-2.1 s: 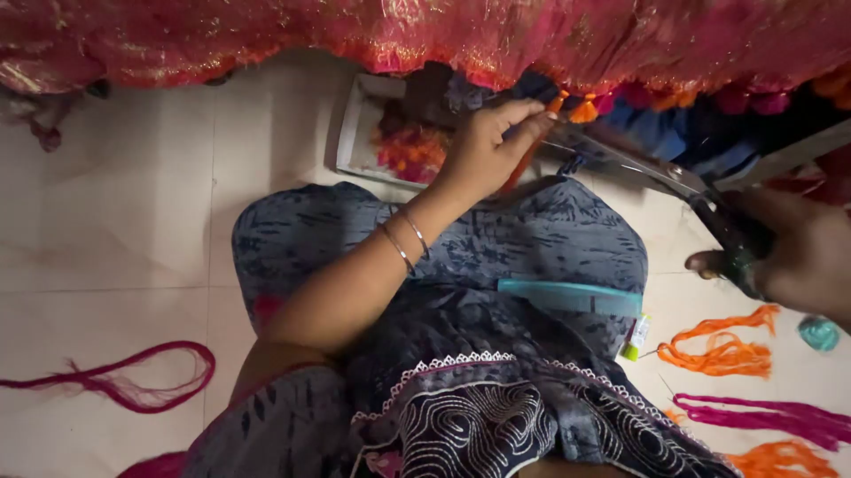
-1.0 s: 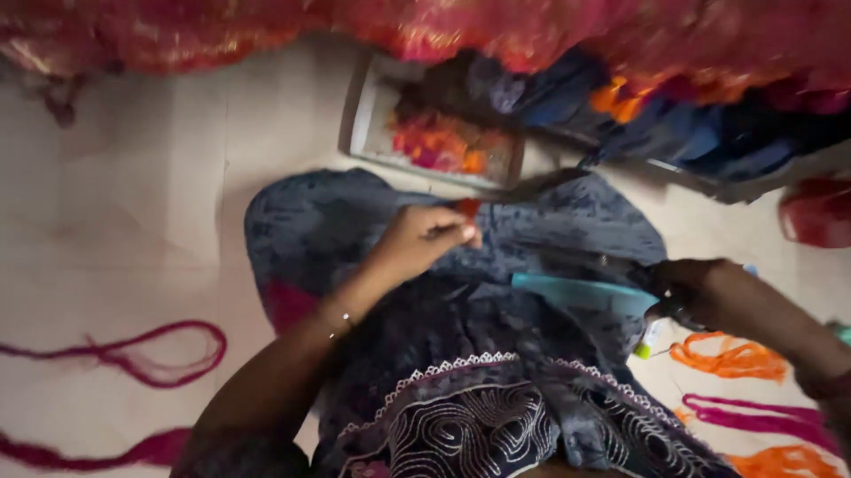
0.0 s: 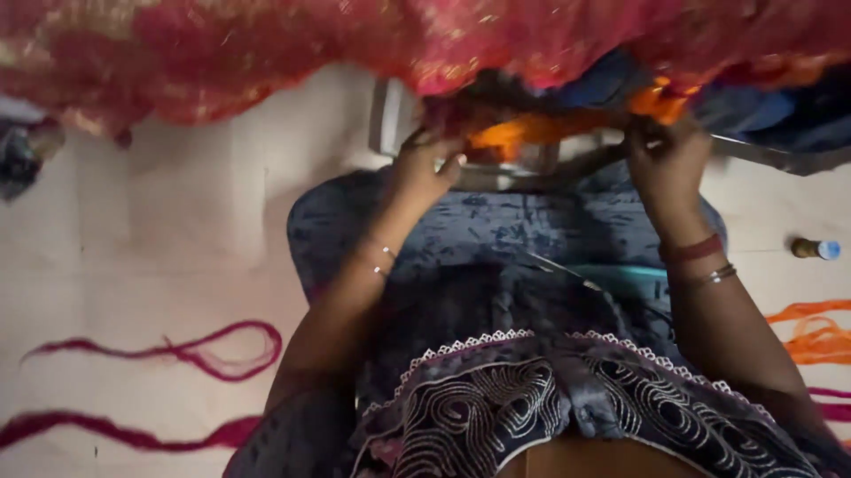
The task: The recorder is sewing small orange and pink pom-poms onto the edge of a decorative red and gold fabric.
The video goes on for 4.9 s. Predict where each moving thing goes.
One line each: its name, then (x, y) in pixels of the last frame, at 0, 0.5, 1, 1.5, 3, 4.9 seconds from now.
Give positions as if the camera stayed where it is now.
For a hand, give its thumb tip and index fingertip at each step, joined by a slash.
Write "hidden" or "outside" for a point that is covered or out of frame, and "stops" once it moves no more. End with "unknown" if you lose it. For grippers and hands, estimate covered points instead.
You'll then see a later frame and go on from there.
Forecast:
orange thread bundle: (525, 131) (544, 162) (574, 210) (606, 182) (624, 190) (703, 201)
left hand: (463, 159)/(459, 143) (656, 118)/(655, 82) (614, 103)/(610, 74) (611, 141)/(610, 118) (640, 136)/(655, 117) (612, 125)/(628, 100)
right hand: (632, 128)/(633, 123) (675, 174)/(688, 164) (632, 177)/(639, 165) (623, 156)/(616, 151) (696, 133)/(716, 110) (797, 380)/(766, 376)

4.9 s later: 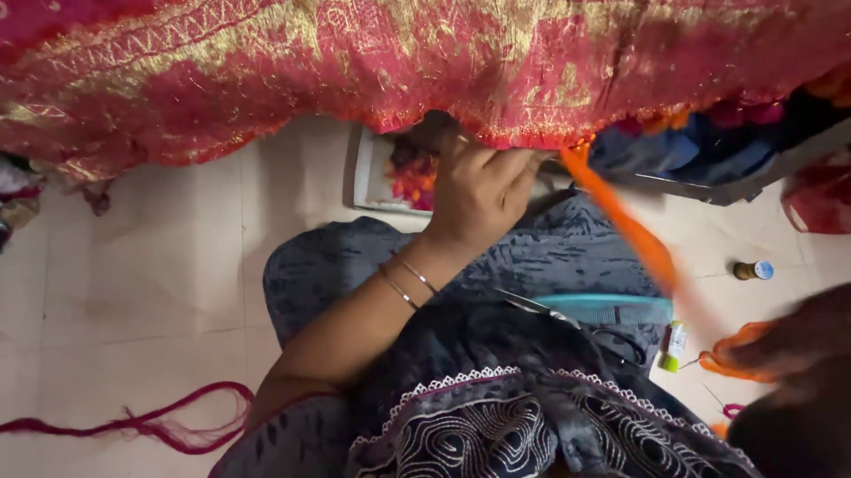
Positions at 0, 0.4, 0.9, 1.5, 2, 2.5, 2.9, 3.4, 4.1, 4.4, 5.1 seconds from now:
turquoise plastic comb: (602, 309) (602, 309) (602, 309) (609, 315) (628, 278) (633, 221) (652, 189) (632, 175) (558, 235) (496, 188) (487, 166)
orange thread bundle: (622, 219) (529, 156) (528, 168) (527, 182) (524, 180) (519, 179) (524, 169) (521, 197) (530, 220) (515, 208) (519, 185)
left hand: (539, 158)/(549, 138) (523, 150)/(540, 159) (526, 143)/(529, 134) (541, 139)/(547, 122) (537, 134)/(546, 131) (525, 130)/(537, 143) (528, 134)/(536, 145) (532, 134)/(536, 143) (529, 172)/(549, 197) (524, 176)/(534, 174) (522, 157)/(517, 145)
right hand: (720, 371)/(696, 370) (567, 203)/(536, 192) (545, 152)/(529, 157) (583, 323)/(574, 293) (639, 296)/(616, 271) (617, 217)/(578, 210) (610, 206)/(586, 191) (618, 185)/(595, 160) (574, 181)/(555, 157) (557, 147)/(541, 156) (566, 120)/(558, 140)

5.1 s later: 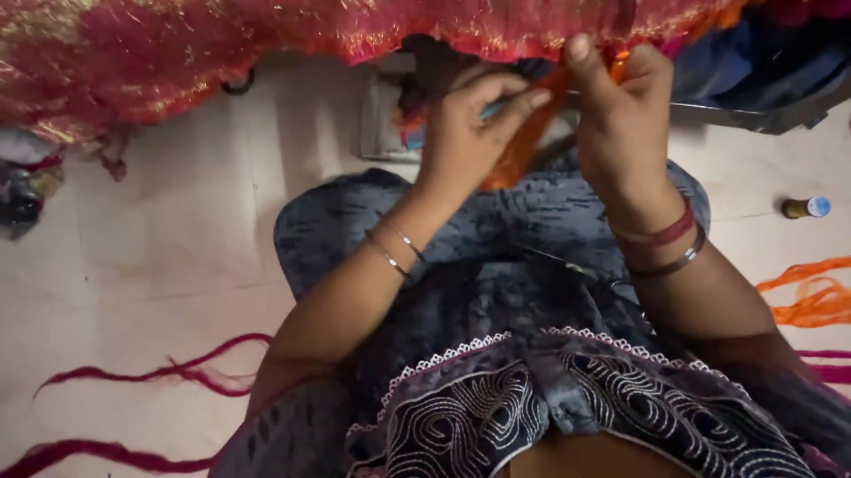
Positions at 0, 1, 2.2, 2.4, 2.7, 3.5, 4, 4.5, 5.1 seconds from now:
turquoise plastic comb: (488, 112) hidden (479, 135) (464, 141) (469, 126) (391, 125) (493, 219) (489, 208) (524, 191)
orange thread bundle: (528, 133) (593, 76) (527, 96) stops
left hand: (529, 99)/(524, 86) (418, 97)/(408, 69) (447, 119)/(444, 108) (424, 107)/(425, 105) (408, 109)/(405, 109) (335, 86)/(332, 79) (483, 168)/(485, 152) (474, 185)/(461, 189) (284, 210)/(286, 216)
right hand: (578, 50)/(569, 76) (624, 79)/(614, 100) (525, 157)/(517, 132) (519, 164)/(519, 146) (518, 163)/(529, 147) (547, 175)/(561, 162) (479, 128)/(473, 122) (481, 139)/(475, 134) (553, 128)/(549, 126)

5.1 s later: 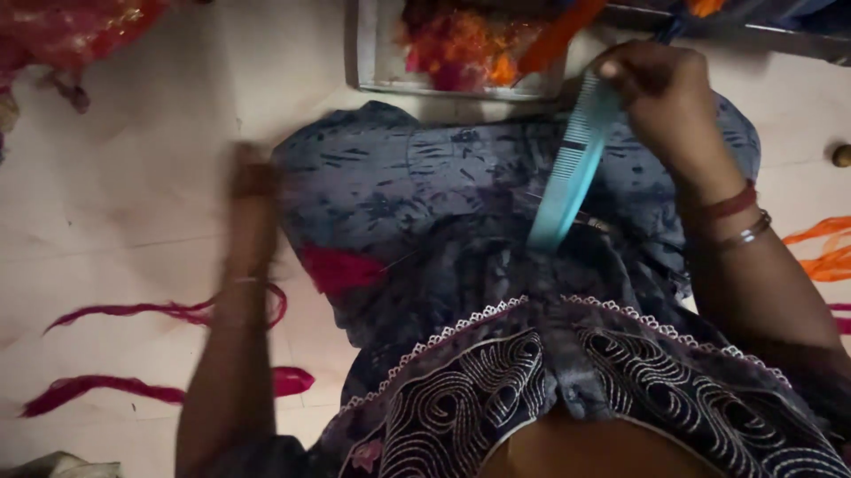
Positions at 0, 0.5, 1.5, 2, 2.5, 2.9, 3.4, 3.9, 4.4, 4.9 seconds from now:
turquoise plastic comb: (574, 162) (577, 161) (747, 148) (717, 165) (682, 184) (650, 202) stops
orange thread bundle: (560, 36) (560, 36) (560, 36) (560, 36) (560, 36) (560, 36) (520, 80) (552, 50) (532, 69) hidden
left hand: (291, 170)/(294, 177) (574, 194)/(563, 164) (306, 125)/(305, 129) (224, 1)/outside (332, 24)/outside (515, 56)/outside outside outside (542, 5)/(556, 12) outside
right hand: (600, 70)/(595, 67) (604, 62)/(593, 67) (779, 102)/(770, 98) unknown

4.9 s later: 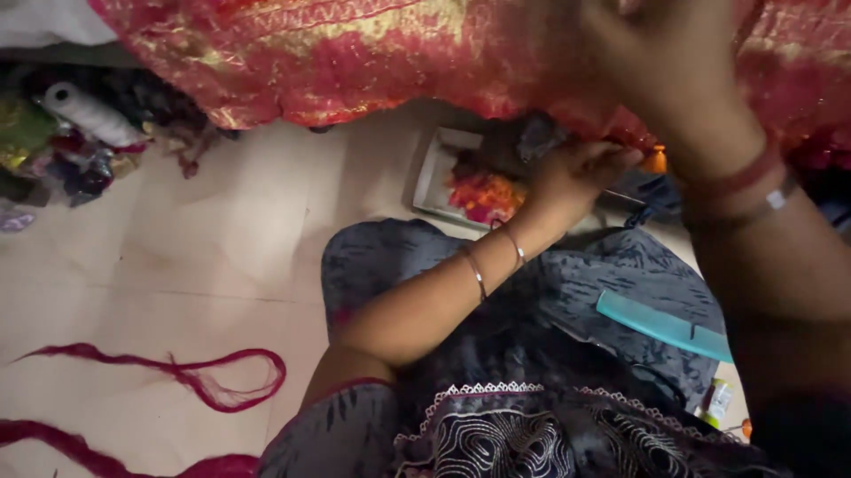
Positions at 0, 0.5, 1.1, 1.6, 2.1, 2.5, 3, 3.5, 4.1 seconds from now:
orange thread bundle: hidden hidden (603, 199) (617, 162) (603, 170) (581, 219) (614, 184) (609, 177) (625, 201)
thin gold thread: hidden hidden (626, 95) (570, 156) (571, 178) (572, 198) (573, 221) (572, 213) (565, 219)
left hand: (633, 159)/(626, 158) (635, 155)/(621, 173) (631, 156)/(617, 180) (604, 144)/(619, 156) (587, 150)/(604, 158) (588, 161)/(605, 166) (591, 154)/(612, 168) (579, 147)/(596, 149) (574, 149)/(594, 154)
right hand: (627, 7)/outside (656, 18)/(668, 7) (659, 128)/(662, 130) (739, 244)/(732, 235) unknown

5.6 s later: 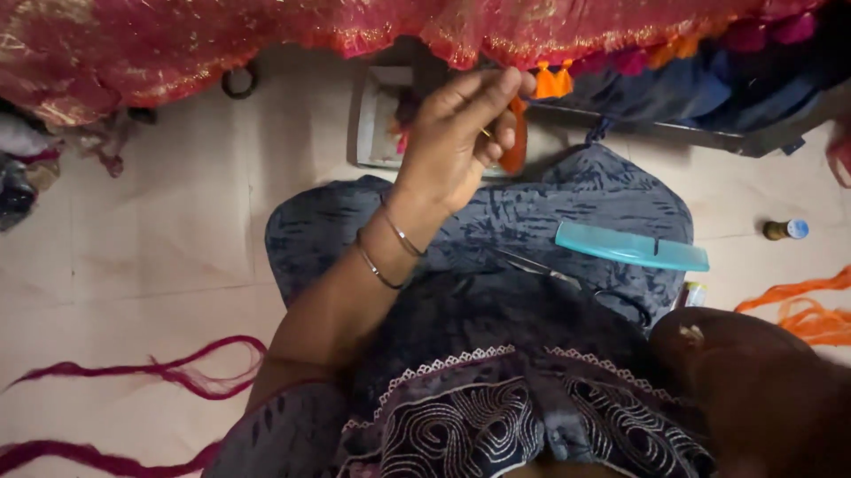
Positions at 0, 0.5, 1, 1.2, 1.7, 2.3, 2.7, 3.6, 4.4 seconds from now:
orange thread bundle: (515, 135) (512, 115) (490, 137) (480, 163) (495, 162) (489, 158) (486, 155) (499, 129) hidden
thin gold thread: (488, 134) (516, 142) hidden hidden hidden hidden hidden hidden hidden
left hand: (500, 80)/(521, 87) (496, 78)/(521, 83) (497, 80)/(519, 90) (519, 91)/(524, 95) (524, 111)/(497, 130) (485, 109)/(491, 88) (504, 112)/(513, 103) (505, 112)/(504, 105) (495, 124)/(490, 113)

